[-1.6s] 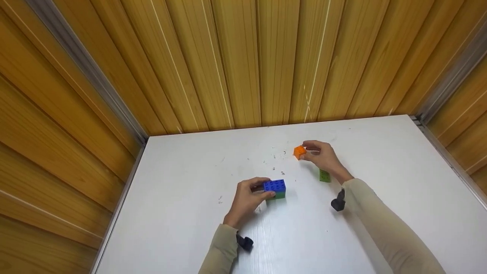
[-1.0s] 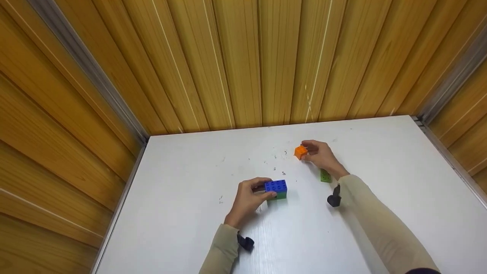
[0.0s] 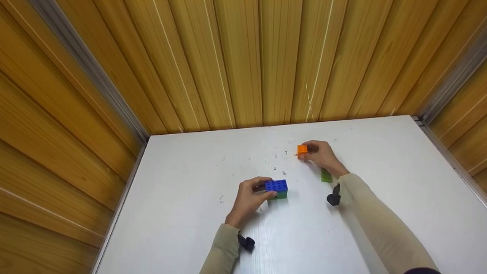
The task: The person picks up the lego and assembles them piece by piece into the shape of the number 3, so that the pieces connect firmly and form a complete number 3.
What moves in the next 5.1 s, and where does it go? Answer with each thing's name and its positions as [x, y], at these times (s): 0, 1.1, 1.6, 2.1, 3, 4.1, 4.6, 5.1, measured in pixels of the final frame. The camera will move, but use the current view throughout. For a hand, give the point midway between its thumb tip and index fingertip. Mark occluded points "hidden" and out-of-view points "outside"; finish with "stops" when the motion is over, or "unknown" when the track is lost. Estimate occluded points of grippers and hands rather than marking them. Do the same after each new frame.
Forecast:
orange square lego brick: [302, 151] [302, 150] [298, 150] [295, 151] [290, 158] [286, 167] [285, 170] [283, 172]
right hand: [306, 153] [305, 152] [300, 152] [297, 153] [292, 160] [287, 171] [287, 174] [285, 176]

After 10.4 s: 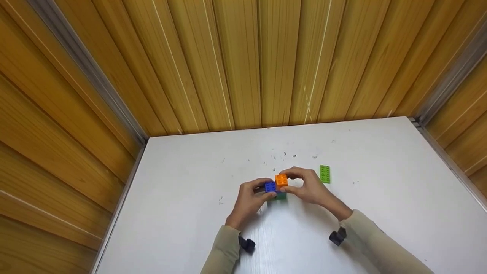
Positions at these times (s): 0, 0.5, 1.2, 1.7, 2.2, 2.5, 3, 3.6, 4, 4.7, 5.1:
flat lime green lego plate: [325, 174] [325, 174] [325, 174] [325, 174] [324, 173] [324, 173] [322, 173] [321, 173] [322, 172] [317, 167] [313, 164]
right hand: [282, 184] [291, 180] [313, 175] [322, 175] [327, 176] [328, 177] [330, 177] [328, 177] [329, 176] [325, 170] [321, 167]

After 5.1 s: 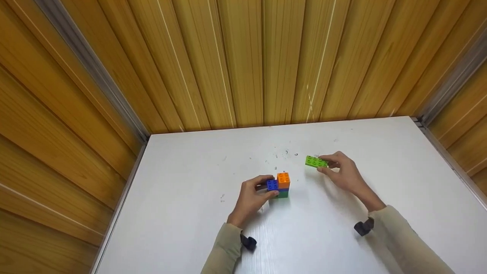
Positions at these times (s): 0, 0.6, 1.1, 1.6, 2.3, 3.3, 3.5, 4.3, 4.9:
flat lime green lego plate: [316, 162] [310, 160] [304, 161] [300, 162] [292, 164] [283, 169] [281, 170] [279, 172] [278, 173]
right hand: [323, 166] [316, 164] [309, 166] [306, 166] [297, 168] [289, 173] [287, 174] [284, 176] [283, 177]

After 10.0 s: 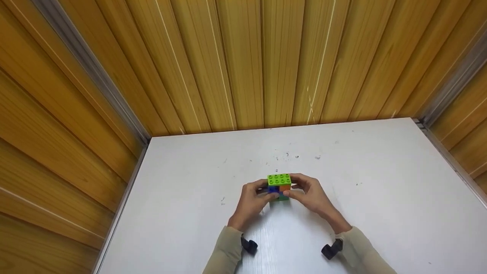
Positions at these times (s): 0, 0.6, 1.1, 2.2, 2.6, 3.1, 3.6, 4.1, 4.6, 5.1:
orange square lego brick: [285, 188] [285, 188] [285, 188] [289, 175] [288, 173] [286, 170] [285, 172] [286, 177] stops
flat lime green lego plate: [279, 179] [279, 180] [279, 180] [283, 165] [282, 164] [280, 163] [279, 165] [280, 170] stops

